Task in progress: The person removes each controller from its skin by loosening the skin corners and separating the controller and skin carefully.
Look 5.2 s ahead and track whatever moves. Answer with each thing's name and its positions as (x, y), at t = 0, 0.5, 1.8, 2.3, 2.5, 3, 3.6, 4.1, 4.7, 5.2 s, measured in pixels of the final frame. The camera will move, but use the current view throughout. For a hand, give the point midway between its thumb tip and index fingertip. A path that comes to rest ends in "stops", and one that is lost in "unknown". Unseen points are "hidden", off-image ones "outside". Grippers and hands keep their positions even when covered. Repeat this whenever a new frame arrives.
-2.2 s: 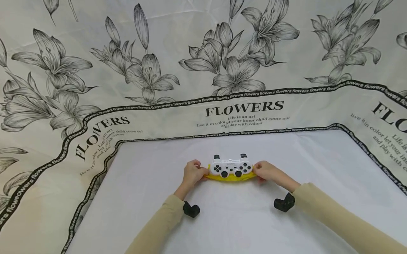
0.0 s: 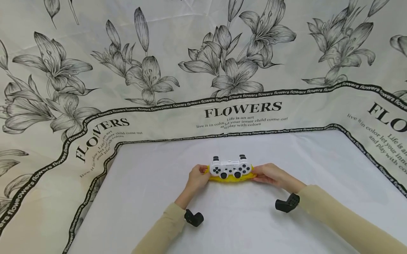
white game controller: (230, 168) (231, 169) (229, 164) (229, 166) (229, 167) (229, 163) (229, 162) (228, 161) stops
yellow silicone controller skin: (230, 179) (231, 180) (230, 176) (230, 177) (230, 178) (230, 175) (230, 174) (229, 173) (228, 174) (227, 166)
right hand: (257, 172) (257, 171) (257, 168) (256, 168) (256, 168) (256, 164) stops

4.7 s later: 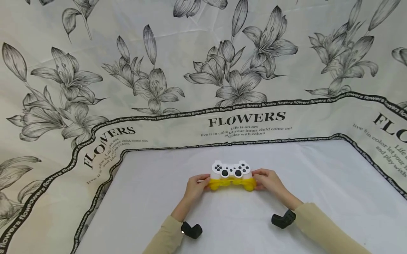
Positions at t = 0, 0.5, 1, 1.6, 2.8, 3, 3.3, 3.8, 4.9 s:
yellow silicone controller skin: (232, 182) (231, 174) (231, 180) (231, 179) (229, 175) (229, 175) (229, 176) stops
right hand: (258, 175) (258, 172) (258, 181) (259, 184) (255, 179) stops

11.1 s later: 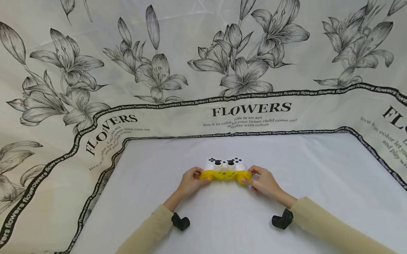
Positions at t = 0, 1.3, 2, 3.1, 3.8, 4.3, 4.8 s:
yellow silicone controller skin: (225, 175) (226, 175) (222, 180) (218, 184) (217, 182) (223, 180) (229, 179)
right hand: (250, 177) (251, 176) (242, 183) (237, 188) (235, 183) (244, 180) (247, 177)

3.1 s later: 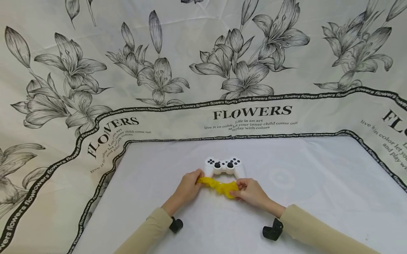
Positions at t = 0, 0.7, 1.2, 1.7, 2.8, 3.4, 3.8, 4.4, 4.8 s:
yellow silicone controller skin: (219, 187) (218, 185) (224, 182) (230, 182) (236, 192) (235, 181) (233, 185) (237, 185) (236, 183)
left hand: (210, 180) (211, 178) (218, 178) (222, 177) (224, 184) (231, 179) (228, 179) (225, 185) (228, 180)
right hand: (238, 190) (237, 186) (245, 183) (249, 180) (255, 190) (252, 179) (254, 178) (260, 177) (258, 177)

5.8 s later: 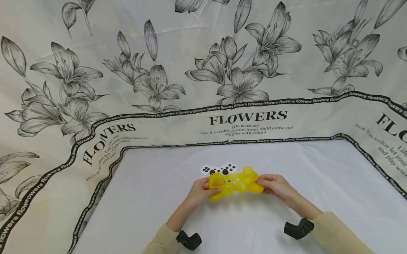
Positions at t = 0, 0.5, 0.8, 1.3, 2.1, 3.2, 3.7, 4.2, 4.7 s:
yellow silicone controller skin: (235, 183) (238, 179) (236, 180) (239, 178) (245, 189) (249, 184) (256, 180) (264, 176) (270, 174)
left hand: (226, 184) (228, 181) (222, 176) (222, 174) (230, 195) (231, 180) (238, 178) (248, 172) (254, 168)
right hand: (260, 180) (263, 173) (262, 183) (264, 178) (266, 183) (275, 180) (282, 177) (291, 173) (297, 173)

